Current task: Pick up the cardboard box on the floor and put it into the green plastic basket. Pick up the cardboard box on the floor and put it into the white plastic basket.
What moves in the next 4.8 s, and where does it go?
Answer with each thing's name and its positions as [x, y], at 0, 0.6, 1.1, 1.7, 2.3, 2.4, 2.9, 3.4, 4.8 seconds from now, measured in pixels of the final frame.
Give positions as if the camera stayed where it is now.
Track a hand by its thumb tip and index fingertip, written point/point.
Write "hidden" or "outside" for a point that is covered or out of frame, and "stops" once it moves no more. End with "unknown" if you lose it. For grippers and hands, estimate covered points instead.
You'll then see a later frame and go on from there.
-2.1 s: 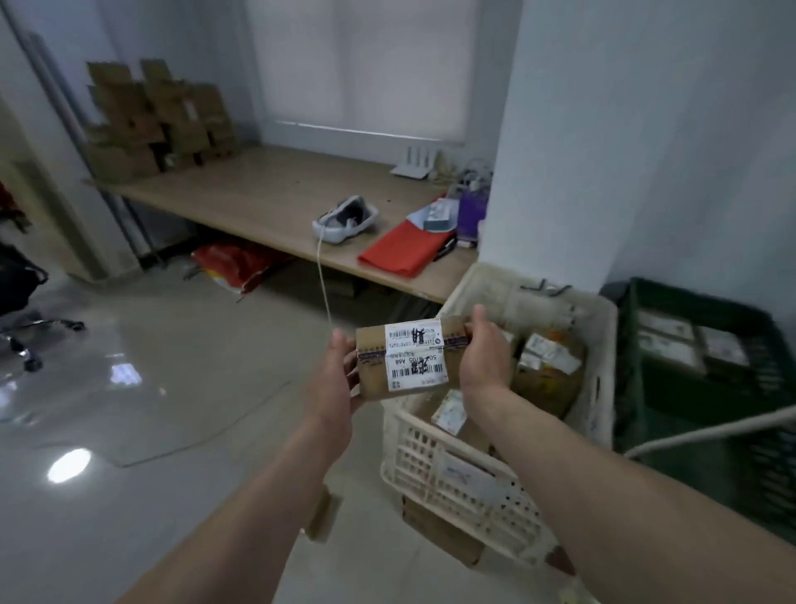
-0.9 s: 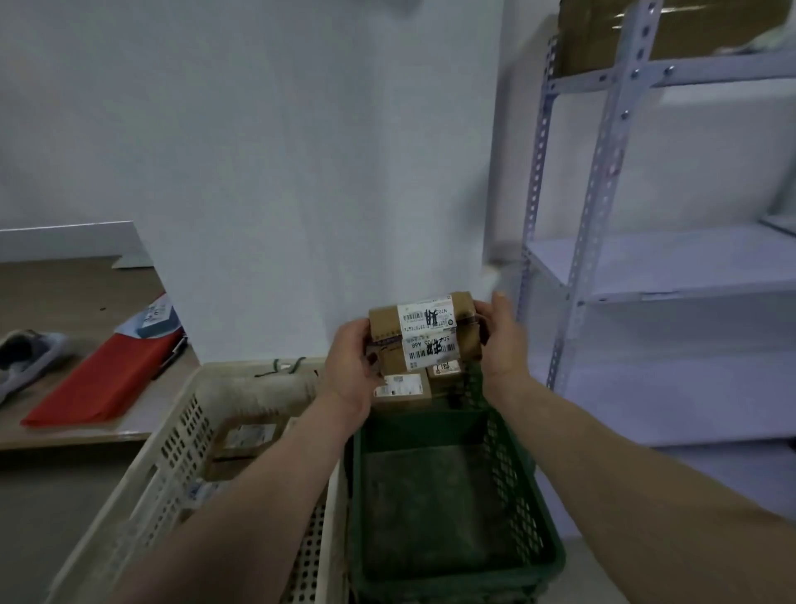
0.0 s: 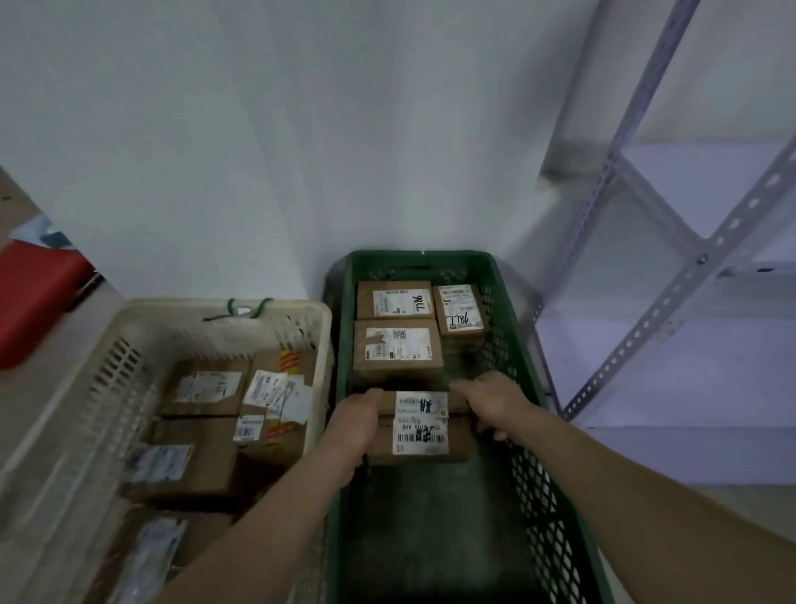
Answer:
small cardboard box with dark tape and marked label: [420, 426] [405, 441] [405, 444] [403, 459] stops
left hand: [379, 387]/[396, 405] [394, 455]/[400, 423] [385, 426]/[375, 412] outside unknown
right hand: [448, 383]/[457, 405] [436, 440]/[422, 431] [429, 386]/[433, 415] [474, 506]/[444, 533] outside outside unknown

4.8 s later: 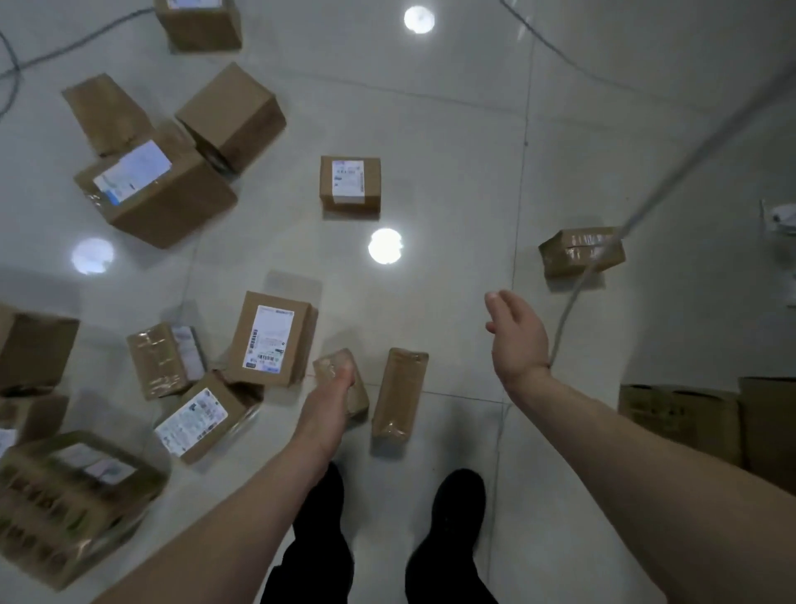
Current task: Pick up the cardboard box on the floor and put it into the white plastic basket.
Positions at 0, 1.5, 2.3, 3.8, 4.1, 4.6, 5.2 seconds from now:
flat cardboard box with scribbled blue-corner label: [399, 395] [428, 385] [411, 375] hidden hidden hidden hidden
left hand: [348, 359]/[361, 375] [385, 353]/[400, 367] [383, 390]/[380, 378] unknown
right hand: [484, 287]/[495, 290] [465, 341]/[460, 355] [441, 396]/[444, 371] unknown

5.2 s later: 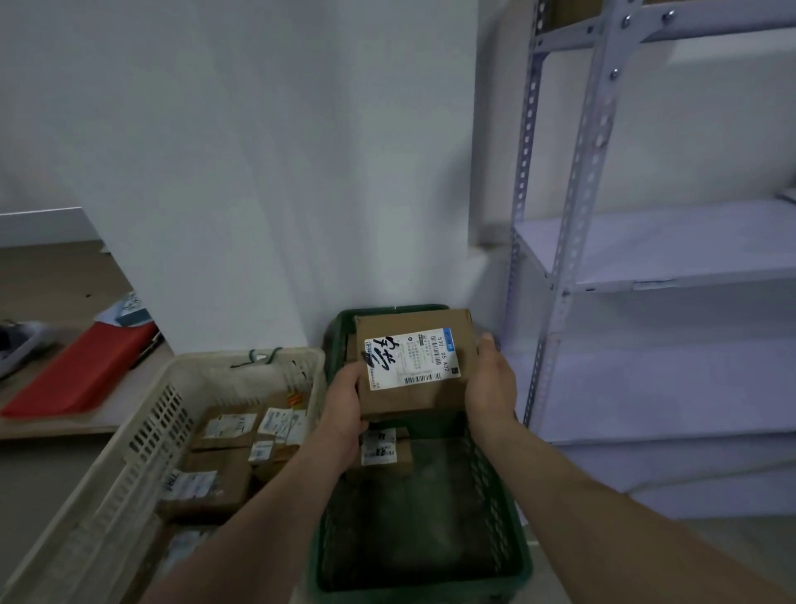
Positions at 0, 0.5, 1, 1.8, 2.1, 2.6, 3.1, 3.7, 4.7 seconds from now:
flat cardboard box with scribbled blue-corner label: [415, 361] [266, 348] [190, 385] [231, 498] [256, 516] [257, 522] [265, 519] [269, 527] [269, 527]
left hand: [363, 365]/[388, 372] [219, 361]/[248, 362] [156, 389]/[177, 394] [216, 522]/[226, 529] [236, 537]/[261, 546] [254, 567]/[268, 560] [265, 556]/[278, 559] [205, 550]/[209, 555] outside
right hand: [488, 334]/[454, 351] [330, 328]/[310, 340] [228, 366]/[227, 379] [238, 456]/[253, 452] [260, 484]/[268, 480] [266, 493]/[268, 476] [277, 496]/[276, 495] [232, 486]/[242, 478] [152, 603]/outside

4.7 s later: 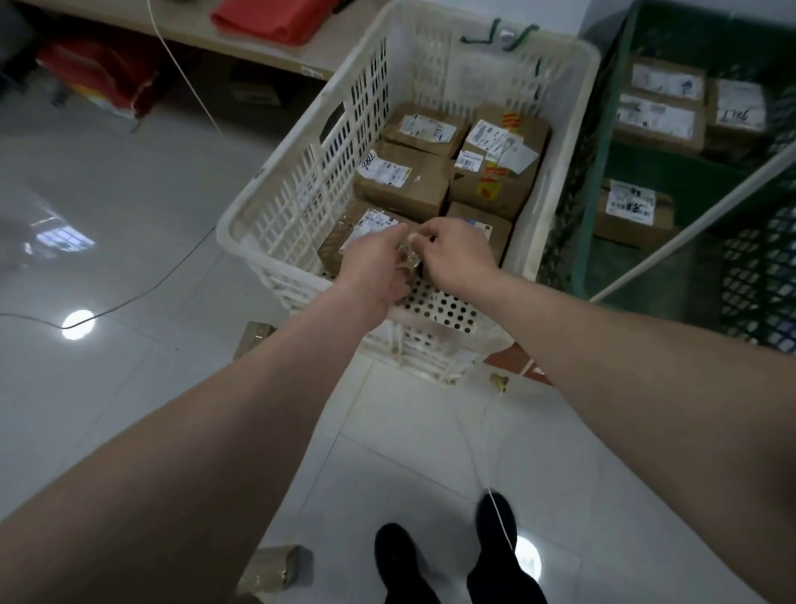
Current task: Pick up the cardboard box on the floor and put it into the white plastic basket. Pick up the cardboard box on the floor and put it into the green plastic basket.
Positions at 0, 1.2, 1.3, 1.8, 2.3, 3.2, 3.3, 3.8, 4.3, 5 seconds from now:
small taped cardboard box marked 5288: [270, 569] [270, 569] [270, 569] [270, 569] [270, 569] [268, 565] [277, 562] [250, 588] outside outside
left hand: [406, 236]/[409, 242] [13, 488]/[32, 480] outside outside outside [224, 578]/[227, 577] [230, 574]/[232, 576] outside outside outside
right hand: [410, 231]/[409, 245] [195, 252]/[220, 241] [147, 298]/[159, 301] outside outside/[17, 580] [249, 545]/[272, 532] [250, 555]/[268, 561] [236, 557]/[240, 570] outside outside

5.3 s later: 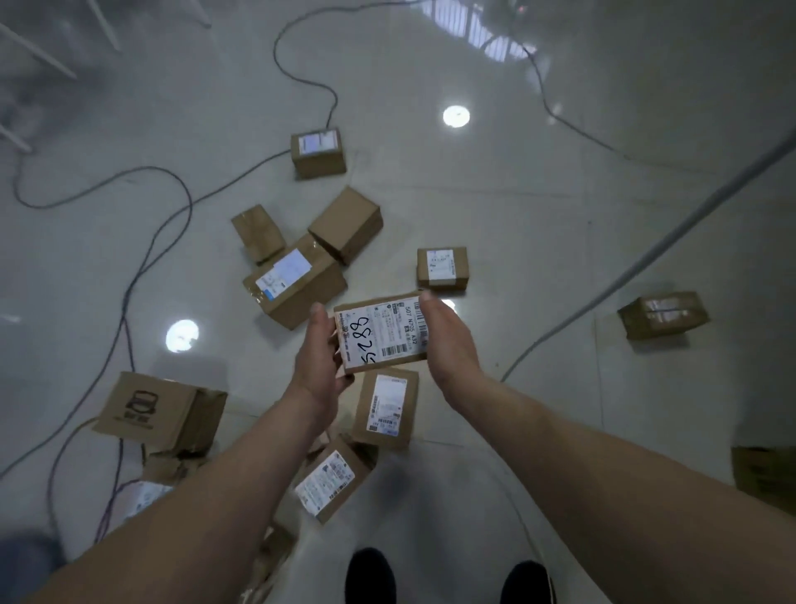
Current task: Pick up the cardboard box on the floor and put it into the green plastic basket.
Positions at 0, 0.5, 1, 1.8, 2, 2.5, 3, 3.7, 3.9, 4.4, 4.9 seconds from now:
small taped cardboard box marked 5288: [382, 333] outside hidden hidden hidden hidden hidden outside outside outside outside

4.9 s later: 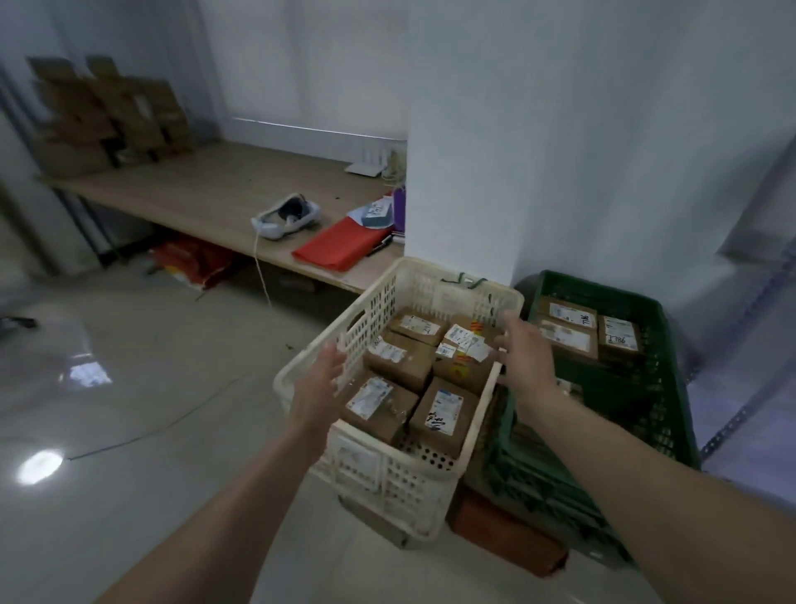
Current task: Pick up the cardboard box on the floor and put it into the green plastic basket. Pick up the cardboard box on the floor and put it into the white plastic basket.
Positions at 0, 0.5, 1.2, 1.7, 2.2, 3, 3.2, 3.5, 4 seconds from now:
left hand: [331, 341]/[353, 357] outside unknown
right hand: [504, 308]/[490, 318] [167, 386]/[188, 385] outside outside outside outside outside outside outside

